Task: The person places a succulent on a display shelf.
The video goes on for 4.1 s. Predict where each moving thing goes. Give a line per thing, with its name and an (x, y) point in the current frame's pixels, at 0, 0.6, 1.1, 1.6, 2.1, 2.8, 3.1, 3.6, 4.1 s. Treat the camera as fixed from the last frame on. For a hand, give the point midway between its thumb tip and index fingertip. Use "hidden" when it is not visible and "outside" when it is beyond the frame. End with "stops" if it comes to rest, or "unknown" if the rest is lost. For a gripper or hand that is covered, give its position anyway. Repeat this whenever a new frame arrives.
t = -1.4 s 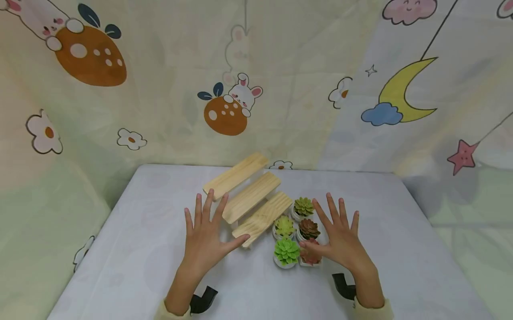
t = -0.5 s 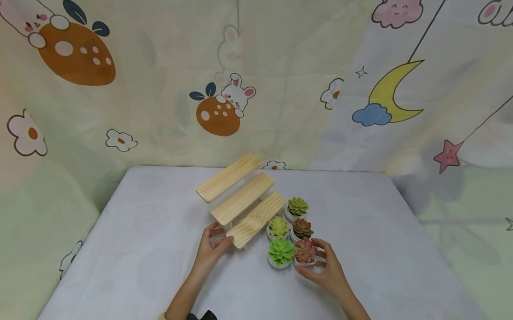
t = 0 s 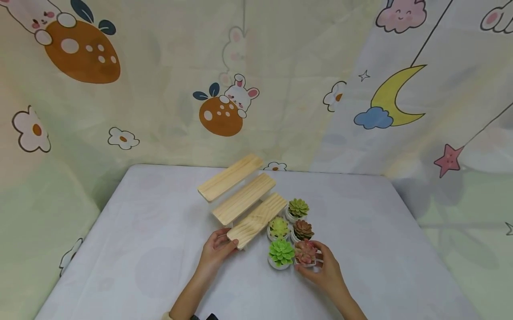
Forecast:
pink succulent in square white pot: (305, 254) (312, 252) (308, 241) (289, 222) (272, 196) (247, 168) (240, 164) stops
right hand: (305, 256) (311, 252) (309, 242) (291, 223) (274, 196) (247, 169) (241, 164) (238, 164) (254, 168)

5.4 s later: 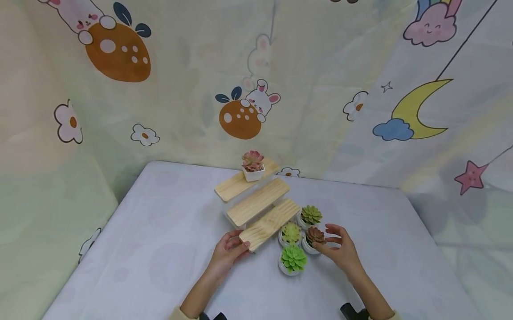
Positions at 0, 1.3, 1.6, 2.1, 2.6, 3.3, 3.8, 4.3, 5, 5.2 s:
reddish-brown succulent in round white pot: (313, 240) (318, 239) (311, 232) (289, 221) (266, 214) (248, 205) stops
right hand: (322, 235) (320, 239) (312, 232) (291, 223) (268, 215) (250, 206) (250, 206) (261, 208) (291, 219) (304, 219)

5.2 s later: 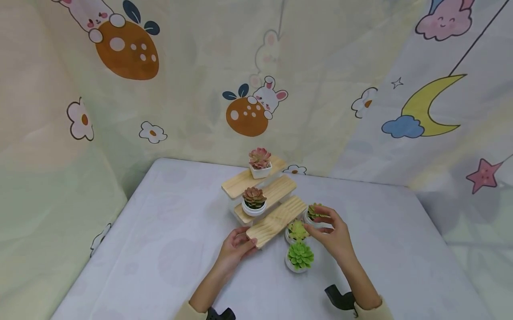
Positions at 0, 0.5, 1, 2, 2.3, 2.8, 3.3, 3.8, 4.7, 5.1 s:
olive-green succulent in round white pot: (315, 214) (315, 214) (315, 214) (318, 216) (320, 212) (315, 202) (299, 191) (283, 183) stops
right hand: (312, 217) (327, 218) (325, 218) (320, 218) (322, 215) (316, 201) (300, 191) (284, 183) (289, 185) (300, 195)

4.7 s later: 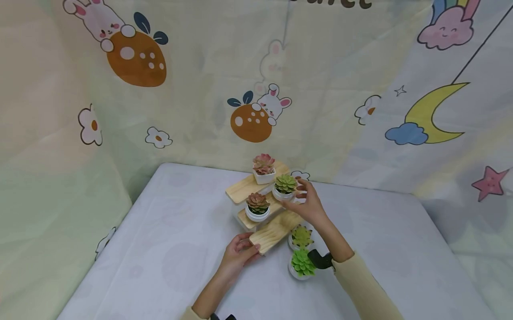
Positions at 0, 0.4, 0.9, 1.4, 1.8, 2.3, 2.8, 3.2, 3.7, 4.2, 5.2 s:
bright green succulent in round white pot: (302, 264) (302, 264) (302, 264) (302, 264) (302, 264) (303, 262) (302, 263) (301, 262) (291, 252) (283, 237) (273, 231)
right hand: (293, 190) (303, 200) (311, 214) (313, 240) (309, 255) (302, 266) (302, 266) (299, 264) (289, 252) (281, 237) (274, 232)

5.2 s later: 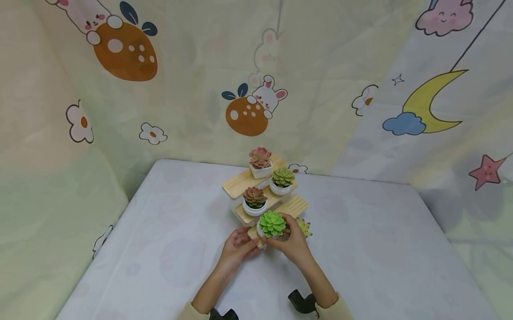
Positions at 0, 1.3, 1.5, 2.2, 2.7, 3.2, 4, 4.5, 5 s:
pale yellow-green succulent in round white pot: (304, 229) (304, 229) (304, 229) (304, 229) (301, 232) (302, 233) (312, 230) (312, 223) (306, 215)
right hand: (272, 227) (296, 230) (301, 231) (307, 236) (304, 236) (303, 237) (311, 234) (310, 227) (304, 218)

